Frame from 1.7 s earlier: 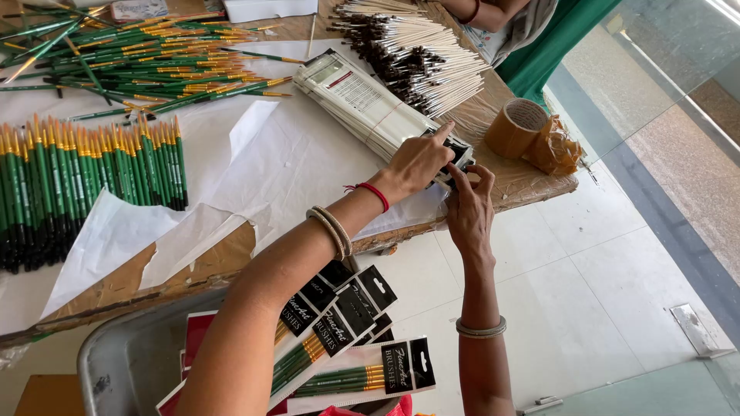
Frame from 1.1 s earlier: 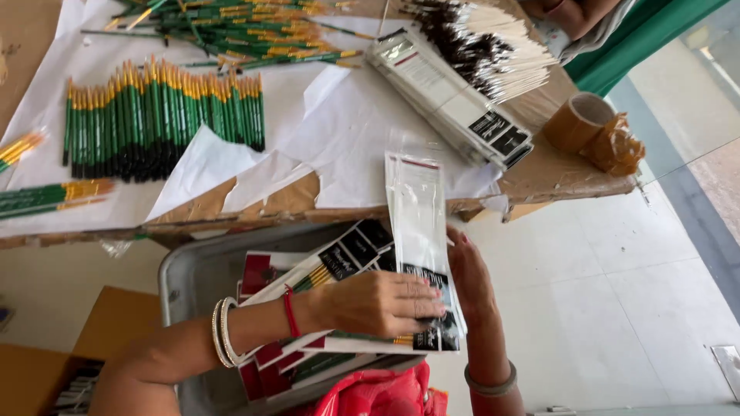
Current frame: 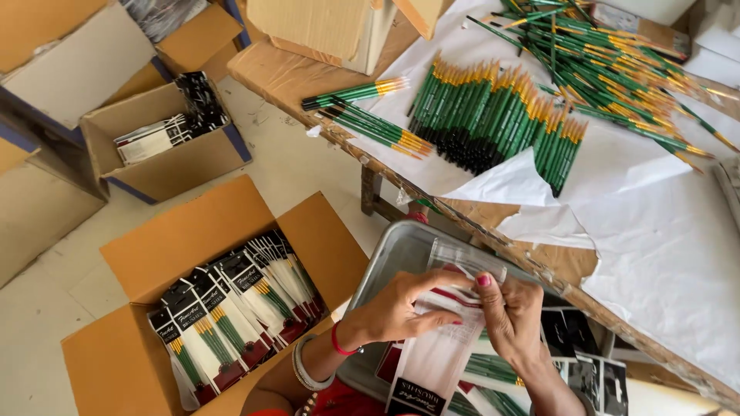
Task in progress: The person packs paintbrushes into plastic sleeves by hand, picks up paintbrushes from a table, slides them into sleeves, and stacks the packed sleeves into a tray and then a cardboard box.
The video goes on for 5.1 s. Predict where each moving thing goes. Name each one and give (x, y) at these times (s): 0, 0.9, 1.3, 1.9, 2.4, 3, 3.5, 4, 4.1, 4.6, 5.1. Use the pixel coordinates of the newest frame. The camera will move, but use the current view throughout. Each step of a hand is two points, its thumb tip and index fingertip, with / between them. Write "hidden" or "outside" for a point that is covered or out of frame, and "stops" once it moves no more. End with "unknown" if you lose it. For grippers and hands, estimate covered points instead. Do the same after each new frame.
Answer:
bunch of green paintbrushes: (376, 127) (346, 115) (693, 221) (734, 303) (632, 328) hidden hidden hidden hidden hidden hidden
plastic brush sleeve: (437, 341) (408, 288) (428, 293) (537, 284) (572, 307) (514, 367) (475, 380) (496, 382) (499, 383) (495, 393) (475, 388)
plastic brush sleeve: (439, 337) (403, 282) (423, 287) (500, 307) (609, 335) (526, 400) (545, 341) (550, 346) (550, 342) (542, 359) (525, 338)
left hand: (456, 317)/(469, 273) (398, 298)/(405, 290) (412, 301)/(407, 298) (543, 333)/(562, 326) (598, 350)/(584, 334) (566, 360)/(568, 271) (537, 347)/(548, 343) (540, 377)/(564, 362) (538, 382)/(554, 371) (528, 370)/(552, 359) (509, 372)/(533, 363)
right hand: (486, 277)/(478, 290) (362, 114)/(360, 104) (709, 185)/(677, 224) (682, 300)/(668, 314) outside (508, 368)/(495, 361) (513, 388)/(504, 374) (560, 383)/(567, 358) (565, 379)/(577, 362) outside/(633, 407) (571, 401)/(574, 402)

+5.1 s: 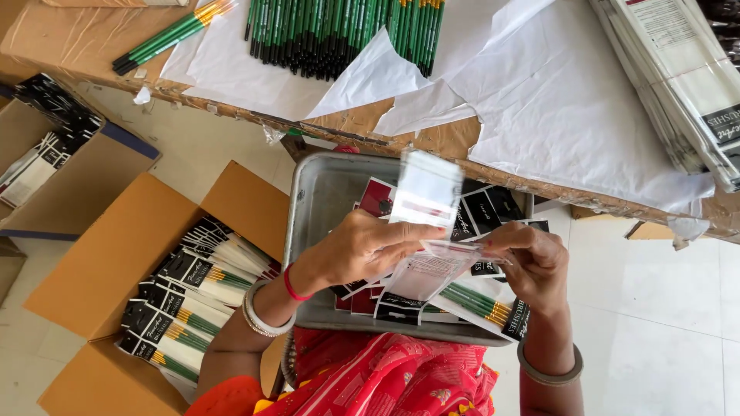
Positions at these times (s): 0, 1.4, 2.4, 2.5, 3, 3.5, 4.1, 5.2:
bunch of green paintbrushes: (171, 36) (171, 36) (171, 36) (171, 36) (328, 11) outside outside hidden
plastic brush sleeve: (423, 275) (439, 246) (454, 205) stops
plastic brush sleeve: (421, 208) (418, 241) (371, 234) (360, 241) (378, 246) (373, 216) (481, 130) (495, 202)
left hand: (418, 246)/(431, 228) (409, 259)/(417, 231) (377, 274)/(385, 265) (371, 274)/(382, 264) (392, 290)/(393, 275) (393, 264)/(396, 252) (459, 138)/(473, 135) (516, 189)/(541, 145)
right hand: (491, 249)/(494, 248) (417, 282)/(427, 247) (248, 65)/(239, 55) (214, 31)/(197, 30) unknown

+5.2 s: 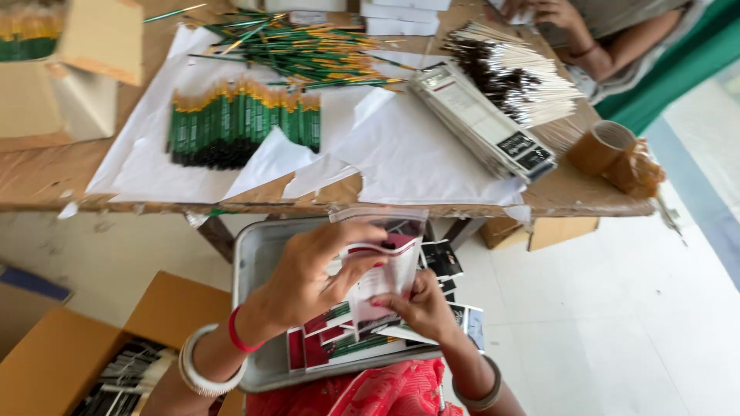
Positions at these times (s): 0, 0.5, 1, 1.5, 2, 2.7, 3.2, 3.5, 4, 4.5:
plastic brush sleeve: (373, 291) (373, 291) (373, 291) (373, 291) (373, 291) (373, 291) (379, 277) (380, 280) (443, 353) (437, 357)
plastic brush sleeve: (382, 275) (368, 298) (383, 286) (365, 303) (353, 314) (406, 312) (465, 330) (441, 332) (446, 350) (440, 355)
packed sleeve of brushes: hidden hidden hidden hidden hidden hidden (379, 277) (379, 277) (348, 269) (405, 335)
left hand: (376, 260)/(377, 232) (382, 255)/(387, 253) (386, 293)/(394, 273) (359, 285)/(369, 274) (334, 304)/(348, 297) (383, 308)/(396, 299) (361, 290)/(350, 263) (363, 289)/(354, 268) (345, 287)/(335, 258) (404, 341)/(379, 348)
right hand: (376, 299)/(375, 298) (436, 259)/(443, 247) (401, 268)/(399, 258) (408, 295)/(410, 276) (407, 294)/(397, 296) (420, 311)/(374, 326) (450, 349)/(450, 341) (420, 354)/(413, 345) (427, 365)/(422, 341) (419, 365)/(417, 341)

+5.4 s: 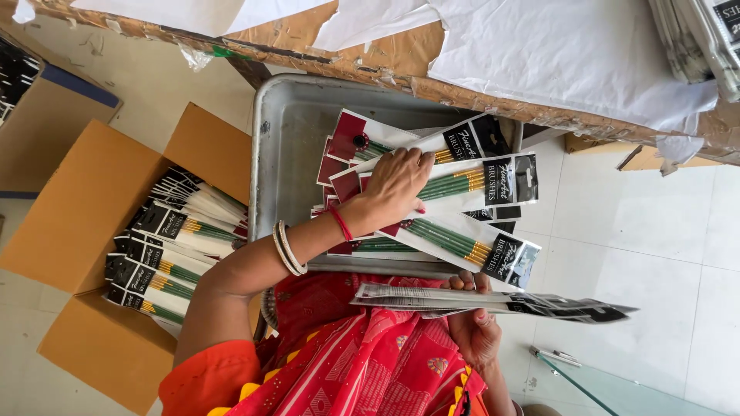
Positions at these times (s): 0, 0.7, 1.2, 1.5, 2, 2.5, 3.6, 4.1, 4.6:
plastic brush sleeve: (491, 303) (491, 300) (499, 310) (490, 320) (494, 309) (495, 304) (476, 314) (498, 316) (502, 314)
plastic brush sleeve: (497, 306) (494, 305) (504, 318) (491, 327) (496, 314) (498, 310) (483, 322) (508, 327) (510, 324)
packed sleeve of brushes: (491, 299) (487, 295) (497, 303) (489, 314) (493, 305) (494, 300) (473, 306) (489, 306) (498, 305)
packed sleeve of brushes: (457, 240) (457, 240) (456, 239) (463, 232) (483, 291) (486, 291) (477, 298) (497, 303) (499, 300)
packed sleeve of brushes: (382, 141) (382, 141) (382, 141) (382, 141) (382, 141) (382, 141) (382, 141) (382, 141) (393, 172)
left hand: (428, 197)/(428, 146) (417, 185)/(408, 137) (453, 241)/(447, 217) (436, 237)/(436, 228) (408, 238)/(412, 192) (447, 217)/(440, 199) (439, 216)/(426, 223) (391, 240)/(387, 242) (410, 189)/(410, 173)
right hand: (481, 313)/(481, 283) (482, 310)/(482, 278) (494, 323)/(493, 282) (487, 332)/(483, 298) (491, 319)/(483, 279) (491, 318)/(485, 272) (486, 327)/(475, 280) (499, 330)/(478, 276) (487, 342)/(471, 295)

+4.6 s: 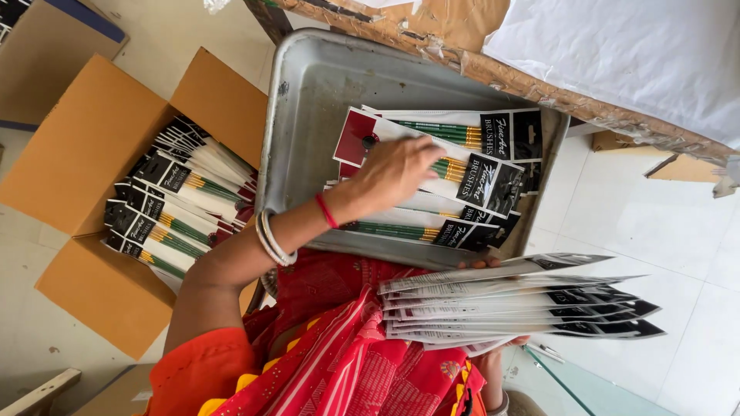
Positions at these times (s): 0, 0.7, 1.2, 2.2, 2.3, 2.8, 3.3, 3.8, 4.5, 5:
plastic brush sleeve: (518, 320) (511, 303) (513, 291) outside outside outside (586, 300) (539, 331) (544, 357) (546, 356)
plastic brush sleeve: (520, 327) (513, 308) (516, 296) outside outside outside (587, 307) (542, 337) (546, 363) (548, 362)
packed sleeve of brushes: (518, 313) (509, 296) (511, 285) outside outside outside (584, 294) (536, 325) (545, 351) (547, 350)
packed sleeve of brushes: (515, 303) (507, 287) (509, 277) outside outside outside (581, 284) (535, 320) (543, 346) (545, 344)
packed sleeve of brushes: (430, 164) (500, 254) (488, 240) outside outside outside (595, 301) (538, 318) (541, 345) (543, 349)
left hand: (436, 178)/(437, 160) (478, 272)/(460, 259) (443, 132)/(450, 95) (631, 38)/outside (653, 5)/outside (657, 43)/outside (540, 288)/(542, 248) (380, 256)/(385, 246) (379, 259)/(373, 258) (366, 257)/(372, 252)
right hand: (495, 342)/(483, 292) (477, 357)/(468, 315) (465, 332)/(459, 300) outside outside outside (603, 304)/(582, 220) (550, 323)/(524, 282) (550, 326)/(540, 321) (546, 326)/(538, 327)

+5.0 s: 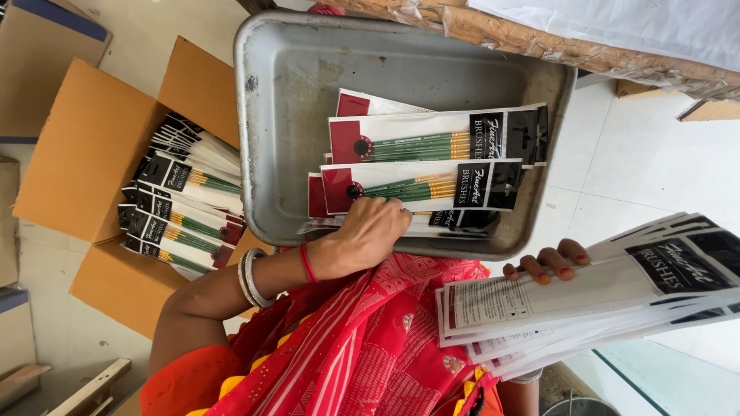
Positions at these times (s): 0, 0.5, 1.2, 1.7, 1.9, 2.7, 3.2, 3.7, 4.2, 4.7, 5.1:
plastic brush sleeve: (590, 304) (589, 308) (598, 302) (572, 258) (576, 265) (597, 295) (605, 295) (598, 305) (596, 310) (602, 304) (607, 301)
plastic brush sleeve: (592, 310) (591, 314) (602, 308) (577, 263) (580, 271) (599, 301) (608, 301) (601, 310) (599, 316) (605, 310) (610, 307)
packed sleeve of brushes: (590, 298) (589, 302) (596, 296) (569, 252) (573, 259) (596, 289) (605, 289) (598, 299) (596, 304) (601, 298) (606, 295)
packed sleeve of brushes: (587, 292) (586, 296) (592, 290) (565, 243) (568, 251) (594, 283) (602, 283) (595, 293) (595, 298) (600, 292) (605, 289)
packed sleeve of brushes: (587, 285) (586, 287) (592, 281) (558, 230) (561, 239) (592, 275) (601, 276) (594, 284) (594, 289) (599, 283) (603, 279)
left hand: (387, 224)/(393, 217) (405, 223)/(404, 219) (412, 189)/(413, 174) (502, 194)/(524, 150) (499, 233)/(514, 200) (438, 150)/(437, 144) (410, 154)/(414, 141) (408, 176)/(438, 121) (379, 227)/(378, 221) (393, 227)/(386, 218) (423, 184)/(421, 165)
right hand: (587, 274)/(578, 275) (588, 276)/(576, 273) (585, 277)/(570, 268) (543, 318)/(535, 315) (544, 317)/(538, 314) (572, 254)/(571, 247) (582, 259)/(580, 254) (587, 270)/(586, 257) (591, 280)/(590, 265) (591, 271)/(591, 261) (605, 283)/(603, 265)

